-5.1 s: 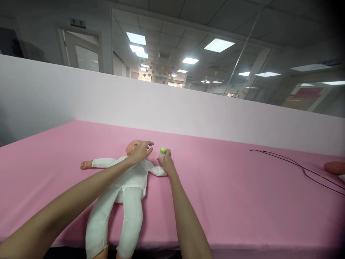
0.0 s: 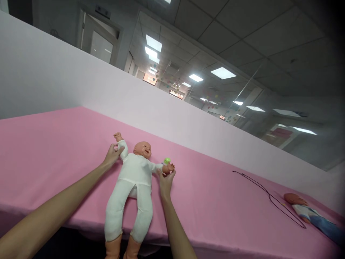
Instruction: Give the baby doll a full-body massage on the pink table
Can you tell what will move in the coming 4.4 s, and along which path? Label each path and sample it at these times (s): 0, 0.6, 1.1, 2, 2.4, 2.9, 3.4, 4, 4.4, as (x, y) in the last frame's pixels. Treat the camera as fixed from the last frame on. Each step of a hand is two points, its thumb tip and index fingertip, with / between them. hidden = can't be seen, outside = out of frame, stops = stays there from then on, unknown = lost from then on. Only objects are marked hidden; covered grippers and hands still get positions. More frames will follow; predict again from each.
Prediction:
left hand: (125, 145)/(121, 146) (125, 152)/(126, 150) (124, 157)/(124, 156) (120, 164)/(121, 163) (127, 150)/(122, 157) (119, 167)/(114, 164) (126, 151)/(124, 155) (124, 162)/(126, 157) (127, 152)/(123, 156)
right hand: (159, 168)/(167, 164) (153, 160)/(153, 160) (153, 167)/(153, 165) (153, 174)/(153, 172) (153, 163)/(153, 169) (153, 175)/(154, 175) (152, 164)/(151, 168) (152, 170)/(152, 165) (153, 165)/(152, 163)

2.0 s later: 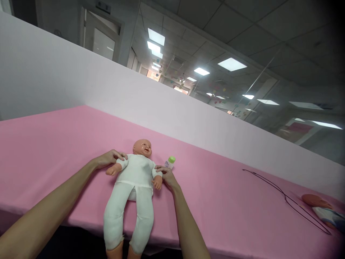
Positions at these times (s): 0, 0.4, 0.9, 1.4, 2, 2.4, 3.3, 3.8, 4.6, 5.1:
left hand: (122, 164)/(123, 163) (129, 149)/(124, 156) (121, 167)/(116, 164) (128, 150)/(126, 154) (126, 162)/(128, 157) (129, 151)/(125, 156) (120, 147)/(103, 137) (114, 149)/(106, 142) (176, 153)/(178, 155) (164, 154)/(175, 155)
right hand: (156, 174)/(157, 172) (157, 162)/(156, 168) (156, 176)/(158, 176) (156, 163)/(155, 168) (156, 171)/(156, 165) (156, 165)/(156, 163) (171, 162)/(171, 160) (175, 170)/(176, 174) (171, 165)/(171, 155) (159, 164)/(163, 151)

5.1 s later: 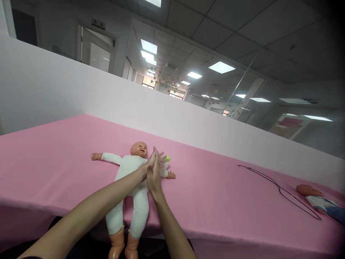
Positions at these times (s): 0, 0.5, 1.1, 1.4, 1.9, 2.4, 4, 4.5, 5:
left hand: (157, 152)/(167, 153) (137, 155)/(153, 155) (139, 171)/(137, 163) (130, 166)/(126, 159) (140, 167)/(138, 159) (129, 178)/(128, 166) (133, 178)/(133, 167) (117, 185)/(119, 177) outside
right hand: (152, 161)/(157, 150) (132, 169)/(140, 151) (135, 175)/(134, 162) (137, 169)/(144, 162) (135, 169)/(136, 159) (138, 179)/(142, 169) (134, 177)/(138, 167) (162, 168)/(162, 166) (168, 168)/(171, 173)

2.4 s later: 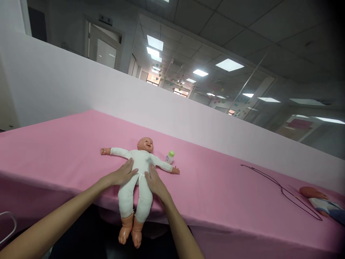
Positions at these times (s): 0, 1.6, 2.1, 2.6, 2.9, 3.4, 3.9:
left hand: (138, 170)/(136, 159) (141, 169)/(140, 160) (128, 174)/(130, 168) (117, 241)/(126, 237) (104, 229)/(116, 221) (128, 156)/(130, 155) (98, 206)/(103, 201)
right hand: (146, 170)/(149, 163) (142, 169)/(145, 160) (167, 162)/(167, 161) (173, 163)/(175, 167) (176, 155)/(174, 159) (153, 154)/(154, 160) (175, 155)/(173, 159)

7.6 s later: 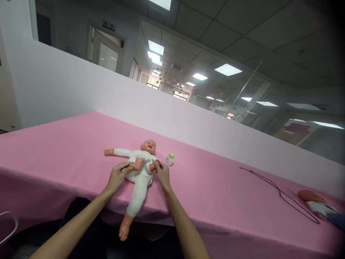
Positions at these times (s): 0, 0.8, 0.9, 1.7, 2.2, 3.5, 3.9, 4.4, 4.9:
left hand: (132, 166)/(133, 163) (131, 165)/(132, 162) (129, 168)/(130, 164) (109, 203)/(111, 201) unknown
right hand: (156, 160)/(154, 165) (158, 160)/(156, 166) (162, 160)/(160, 165) (156, 204)/(150, 218) (149, 227)/(139, 218) (156, 237)/(157, 218) (150, 180)/(152, 172) (156, 205)/(155, 193) (152, 222)/(150, 207)

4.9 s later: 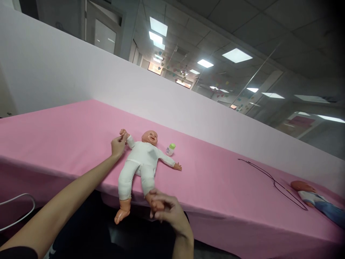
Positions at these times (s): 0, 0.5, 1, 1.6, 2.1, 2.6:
left hand: (127, 135)/(127, 143) (141, 148)/(139, 149) (134, 141)/(130, 147) (124, 133)/(123, 144) (136, 141)/(132, 146) (121, 139)/(113, 132)
right hand: (153, 210)/(151, 196) (152, 173)/(153, 166) (149, 193)/(149, 181) (151, 222)/(149, 206) (150, 177)/(151, 169) (154, 238)/(143, 222)

